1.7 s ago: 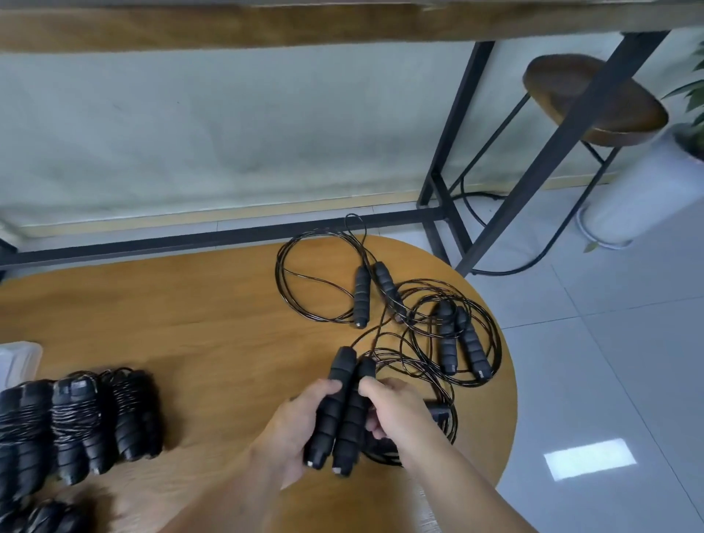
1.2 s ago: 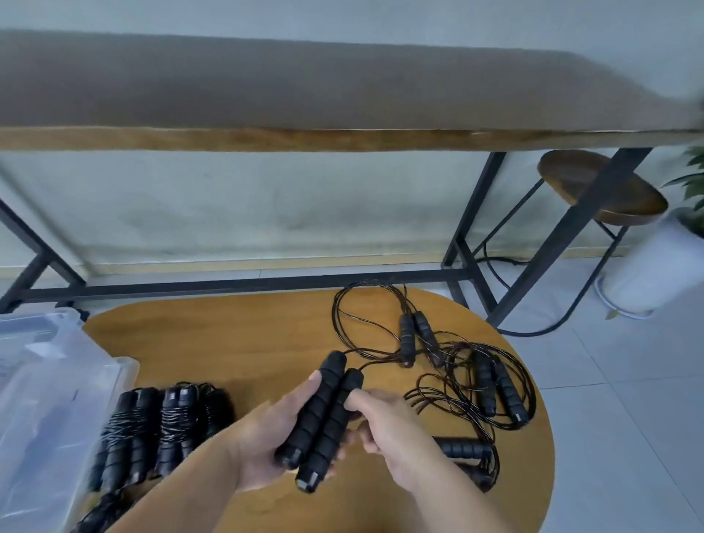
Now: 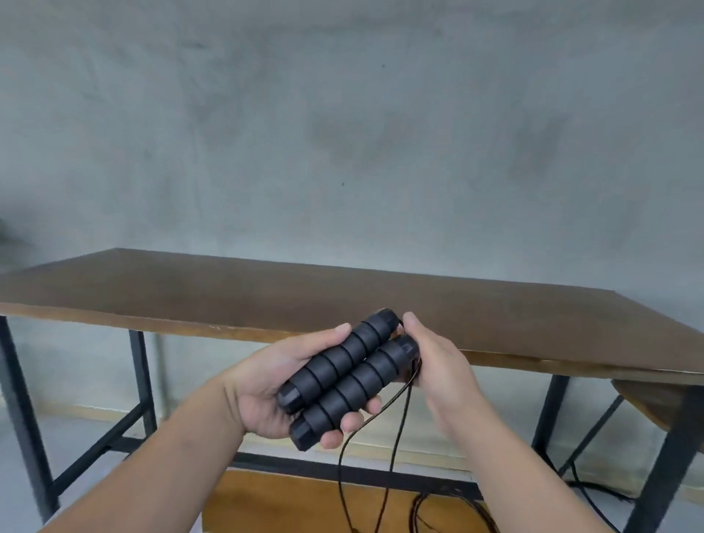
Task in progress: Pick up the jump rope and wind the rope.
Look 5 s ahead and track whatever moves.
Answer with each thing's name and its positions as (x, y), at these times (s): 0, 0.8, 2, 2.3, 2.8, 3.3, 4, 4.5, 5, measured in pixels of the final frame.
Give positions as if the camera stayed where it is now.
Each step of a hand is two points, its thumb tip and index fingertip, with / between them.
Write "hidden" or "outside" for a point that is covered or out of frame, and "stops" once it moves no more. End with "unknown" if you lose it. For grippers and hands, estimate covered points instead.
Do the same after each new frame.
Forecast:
black jump rope with foam handles: (349, 378) (367, 371) (381, 390) (387, 411) (395, 450) (394, 446) (380, 418) (369, 430) (350, 444)
left hand: (357, 331)/(399, 373) (374, 331)/(407, 382) (389, 363)/(407, 387) (408, 404)/(403, 406) (401, 457)/(412, 439) (408, 450)/(417, 452) (397, 421)/(382, 398) (383, 446)/(378, 397) (341, 463)/(338, 432)
right hand: (402, 312)/(375, 337) (429, 321)/(411, 323) (393, 419)/(376, 447) (390, 453)/(401, 478) (399, 435)/(403, 439) (391, 405)/(389, 400) (388, 432)/(379, 449) (371, 461)/(358, 486) (355, 482)/(365, 507)

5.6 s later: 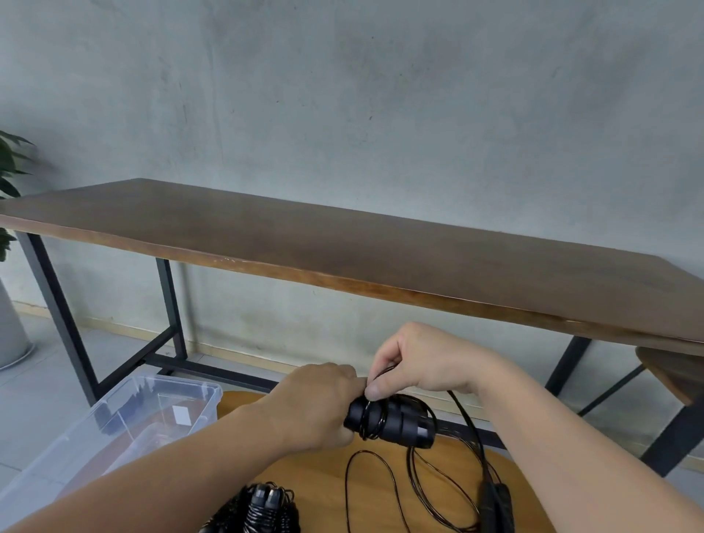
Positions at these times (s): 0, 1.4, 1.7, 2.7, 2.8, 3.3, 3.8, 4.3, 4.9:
black jump rope with foam handles: (372, 418) (389, 374) (391, 384) (425, 388) (419, 375) (399, 360) (398, 393) (412, 420) (401, 373)
left hand: (356, 415)/(362, 392) (362, 368)/(372, 349) (368, 367)/(381, 358) (450, 432)/(441, 320) (446, 412)/(438, 324) (387, 363)/(401, 323) (382, 375)/(401, 372) (400, 419)/(411, 419) (427, 403)/(434, 350)
right hand: (362, 394)/(366, 390) (368, 409)/(379, 441) (396, 406)/(404, 425) (416, 376)/(410, 379) (413, 378)/(407, 394) (401, 398)/(416, 442) (404, 385)/(417, 394) (418, 371)/(432, 376) (417, 377)/(409, 388)

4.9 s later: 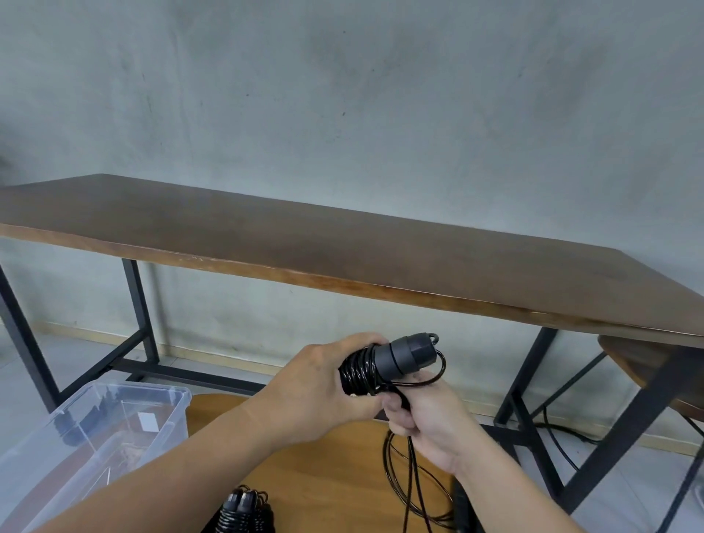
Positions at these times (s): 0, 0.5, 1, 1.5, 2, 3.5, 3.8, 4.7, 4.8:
black jump rope with foam handles: (366, 369) (361, 373) (363, 412) (356, 391) (338, 399) (340, 530) (337, 497) (327, 503) (328, 515)
left hand: (391, 398)/(398, 345) (360, 387)/(375, 346) (350, 406)/(369, 386) (386, 424)/(380, 387) (363, 421)/(354, 412) outside/(349, 525) outside/(352, 507) (344, 519)/(342, 483) (341, 525)/(343, 486)
right hand: (384, 372)/(375, 384) (376, 400)/(391, 430) (370, 396)/(375, 403) (375, 361)/(370, 368) (362, 400)/(364, 411) (346, 496)/(352, 493) (353, 478)/(346, 490) outside outside

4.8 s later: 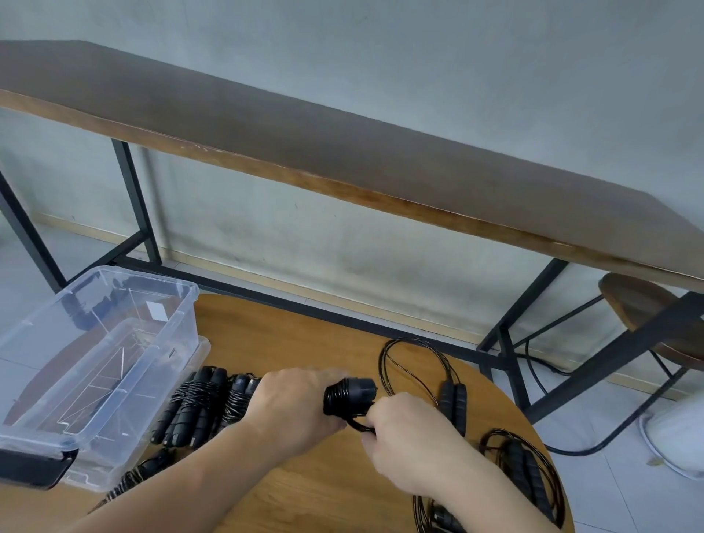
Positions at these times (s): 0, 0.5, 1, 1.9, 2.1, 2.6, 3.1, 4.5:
black jump rope with foam handles: (339, 399) (353, 457) (342, 430) (336, 405) (339, 405) (334, 405) (325, 408) (330, 400)
left hand: (350, 408)/(353, 377) (359, 497)/(366, 452) (373, 443)/(373, 411) (370, 384)/(372, 365) (377, 382)/(372, 371) (367, 391)/(344, 372) (357, 390)/(330, 376) (363, 380)/(333, 369)
right hand: (363, 427)/(368, 435) (360, 451)/(373, 427) (359, 398)/(360, 395) (377, 397)/(372, 426) (384, 389)/(375, 422) (370, 415)/(365, 386) (375, 387)/(363, 372) (372, 393)/(361, 383)

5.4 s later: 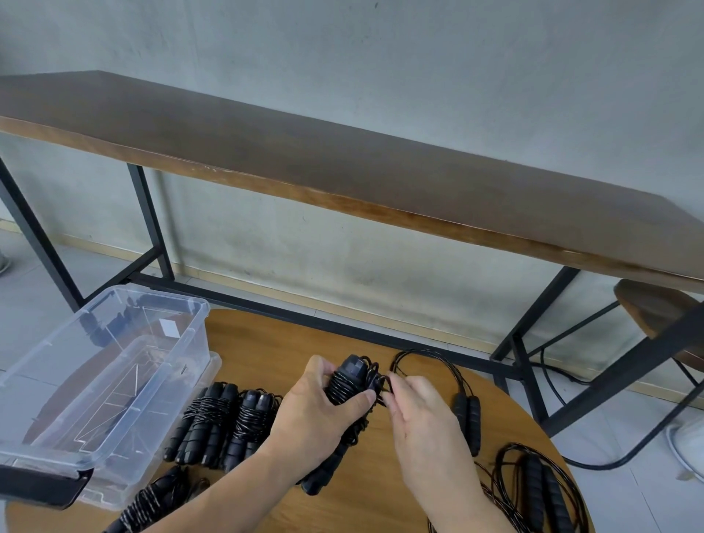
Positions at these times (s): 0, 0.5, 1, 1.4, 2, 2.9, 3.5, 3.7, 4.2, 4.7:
black jump rope with foam handles: (341, 413) (350, 398) (351, 401) (354, 407) (361, 406) (345, 402) (343, 412) (345, 412) (350, 400) (351, 402)
left hand: (373, 391)/(343, 379) (380, 400)/(347, 379) (381, 408)/(347, 381) (379, 420)/(349, 388) (390, 414)/(355, 384) (375, 394)/(343, 379) (374, 389)/(345, 380) (376, 391)/(345, 381) (380, 402)/(347, 382) (381, 408)/(348, 383)
right hand: (380, 392)/(376, 368) (379, 386)/(371, 383) (386, 378)/(378, 377) (390, 398)/(386, 395) (403, 411)/(395, 390) (391, 432)/(390, 381) (374, 384)/(377, 351) (389, 375)/(387, 353) (381, 425)/(382, 398) (378, 407)/(372, 370)

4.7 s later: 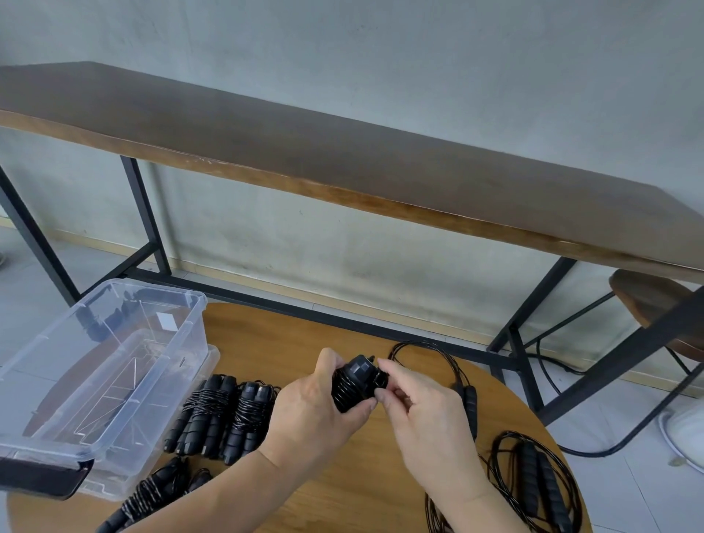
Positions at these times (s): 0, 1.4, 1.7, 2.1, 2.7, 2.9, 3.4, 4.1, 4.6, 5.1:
black jump rope with foam handles: (349, 390) (358, 413) (351, 390) (346, 406) (340, 406) (340, 402) (356, 365) (353, 391) (351, 401) (330, 429)
left hand: (378, 396)/(346, 372) (386, 423)/(357, 392) (376, 397)/(346, 377) (378, 386)/(364, 368) (360, 357)/(358, 374) (357, 349)/(362, 370) (378, 327)/(358, 322) (348, 339)/(363, 351) (347, 354)/(365, 376) (317, 385)/(323, 390)
right hand: (375, 395)/(369, 359) (382, 413)/(381, 423) (371, 399)/(377, 402) (380, 400)/(387, 430) (400, 385)/(396, 421) (397, 383)/(390, 409) (370, 359)/(375, 372) (378, 349)/(398, 326) (387, 355)/(360, 382) (336, 412)/(330, 420)

